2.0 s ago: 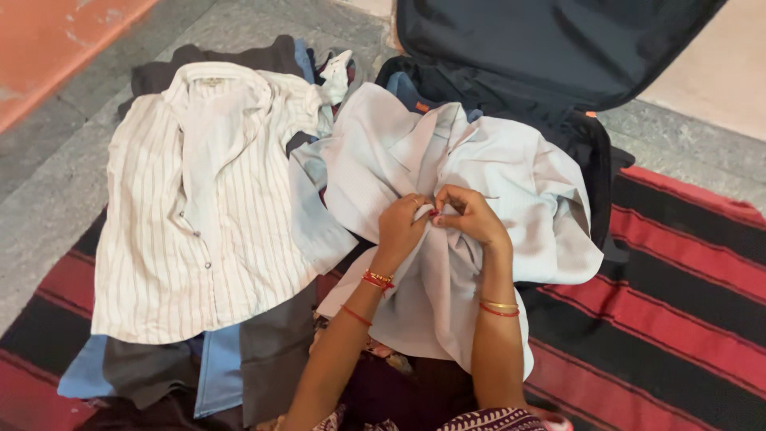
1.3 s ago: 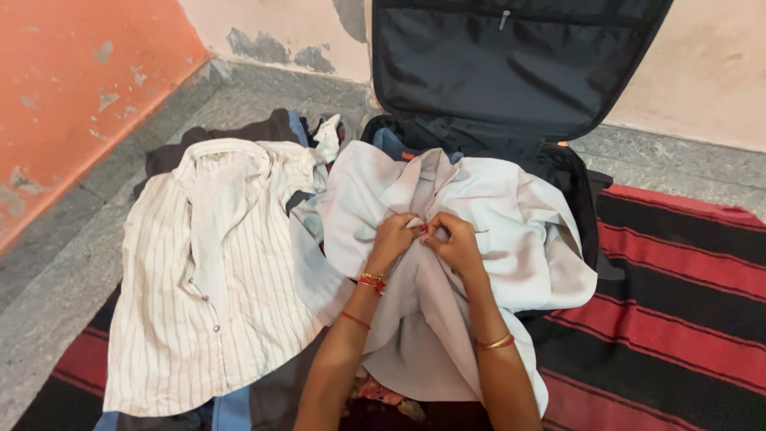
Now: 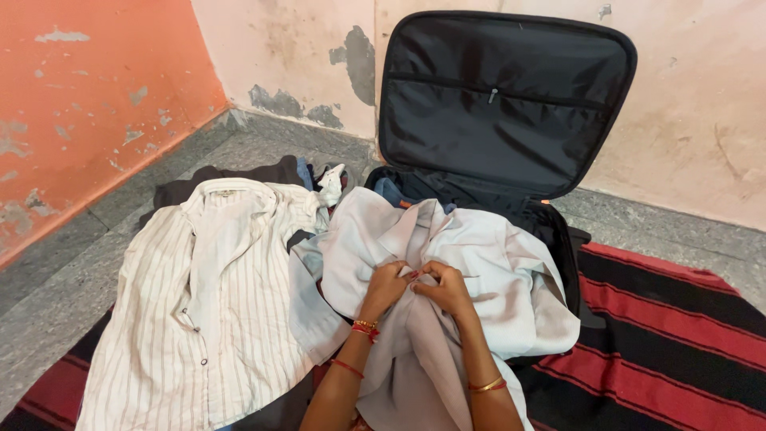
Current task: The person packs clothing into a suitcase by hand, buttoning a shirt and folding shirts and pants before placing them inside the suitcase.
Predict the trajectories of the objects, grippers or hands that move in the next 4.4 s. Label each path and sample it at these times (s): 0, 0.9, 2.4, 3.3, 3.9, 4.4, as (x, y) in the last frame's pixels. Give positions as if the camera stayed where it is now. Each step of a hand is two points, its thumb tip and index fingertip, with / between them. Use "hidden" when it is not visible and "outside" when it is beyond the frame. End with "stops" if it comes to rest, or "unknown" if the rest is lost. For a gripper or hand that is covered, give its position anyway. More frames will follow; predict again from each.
left hand: (415, 273)/(408, 273) (402, 255)/(400, 252) (410, 265)/(409, 259) stops
right hand: (413, 287)/(418, 277) (407, 264)/(413, 254) (419, 258)/(417, 261) (419, 267)/(417, 266) (411, 276)/(415, 261) (411, 271)/(418, 265)

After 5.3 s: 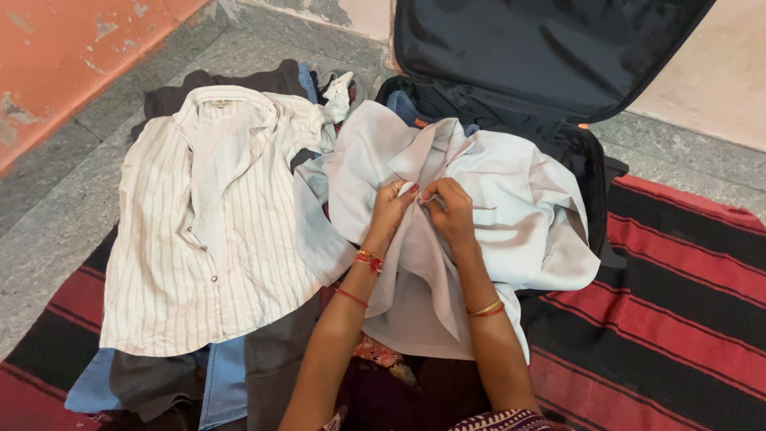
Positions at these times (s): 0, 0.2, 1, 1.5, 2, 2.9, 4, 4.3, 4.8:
light gray long-sleeved shirt: (443, 225) (441, 224) (437, 221) (438, 217) (434, 211) (435, 211) (442, 210) stops
left hand: (415, 191)/(418, 193) (417, 190)/(418, 193) (414, 151)/(412, 155) (400, 151)/(396, 150) (401, 149)/(397, 151) (378, 151)/(380, 152) (425, 192)/(423, 185) stops
right hand: (427, 199)/(428, 194) (416, 202)/(427, 190) (420, 158)/(426, 153) (405, 161)/(410, 148) (407, 157)/(412, 150) (446, 143)/(449, 142) (450, 153)/(458, 136) (479, 161)/(497, 140) (476, 142)/(494, 129)

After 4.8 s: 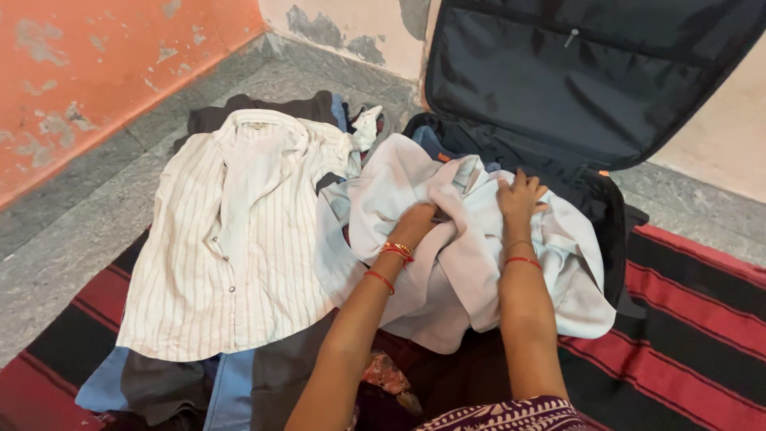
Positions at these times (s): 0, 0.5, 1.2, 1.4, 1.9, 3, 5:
light gray long-sleeved shirt: (461, 243) (462, 239) (462, 249) (462, 257) (448, 265) (445, 268) (121, 363)
left hand: (440, 224)/(437, 219) (431, 208)/(433, 205) (420, 191)/(420, 172) (423, 186)/(425, 169) (391, 191)/(403, 183) (390, 210)/(406, 205) unknown
right hand: (498, 183)/(517, 171) (488, 187)/(497, 190) (494, 243)/(500, 233) (513, 257)/(515, 250) (523, 268)/(532, 254) (542, 280)/(551, 271) (325, 294)/(321, 284)

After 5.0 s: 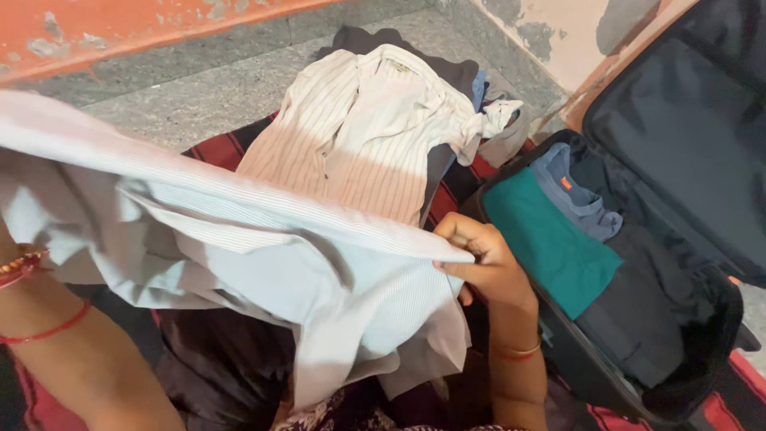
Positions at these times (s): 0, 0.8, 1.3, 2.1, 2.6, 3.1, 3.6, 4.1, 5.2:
light gray long-sleeved shirt: (257, 245) (376, 155) (372, 161) (360, 165) (362, 165) (355, 171) stops
right hand: (438, 263)/(437, 252) (432, 143)/(442, 120) (356, 267)/(369, 230) (408, 241)/(423, 222) (403, 252)/(405, 246) (393, 277)/(401, 281) (360, 292)/(360, 259) (372, 271)/(376, 265) (358, 281)/(357, 272)

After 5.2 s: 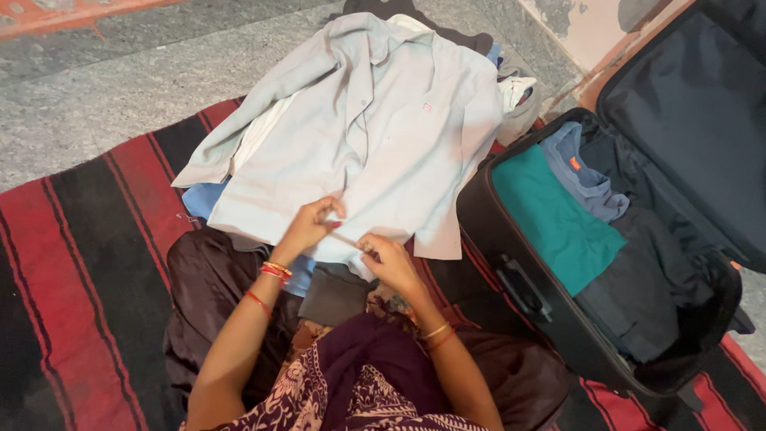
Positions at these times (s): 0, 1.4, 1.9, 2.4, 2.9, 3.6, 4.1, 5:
left hand: (337, 226)/(338, 215) (327, 225)/(318, 223) (327, 226)/(317, 223) (328, 227)/(319, 225) (330, 228)/(320, 225) (329, 221)/(321, 208) (337, 180)/(334, 160) (375, 92)/(372, 76)
right hand: (363, 257)/(362, 247) (464, 221)/(457, 207) (430, 219)/(443, 185) (413, 254)/(419, 243) (381, 264)/(379, 230) (360, 262)/(355, 247) (396, 242)/(405, 216) (398, 229)/(405, 213)

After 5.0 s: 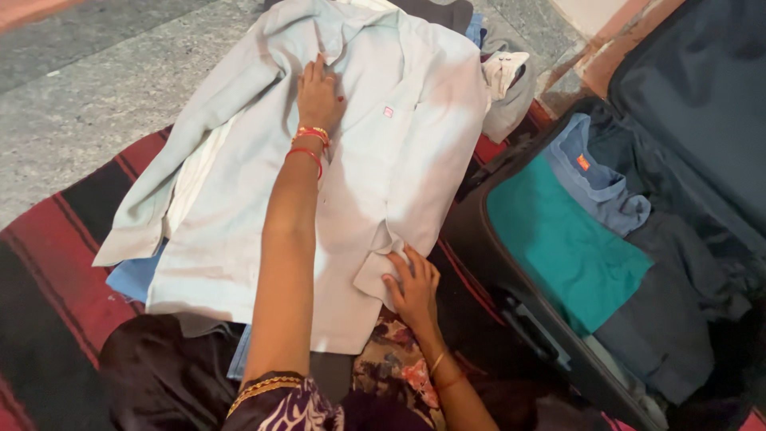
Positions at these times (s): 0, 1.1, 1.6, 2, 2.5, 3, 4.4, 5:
light gray long-sleeved shirt: (329, 174) (319, 175) (318, 182) (321, 187) (318, 180) (314, 173) (323, 181) (317, 187)
left hand: (339, 100)/(333, 80) (333, 156)/(326, 130) (348, 158)/(341, 120) (377, 143)/(373, 116) (417, 158)/(429, 149) (414, 112)/(400, 89) (349, 260)/(353, 233) (344, 260)/(349, 233)
right hand: (384, 277)/(390, 254) (382, 277)/(388, 254) (380, 283)/(389, 261) (381, 281)/(389, 259) (382, 281)/(391, 259) (383, 282)/(392, 258) (388, 279)/(392, 257) (420, 282)/(421, 258)

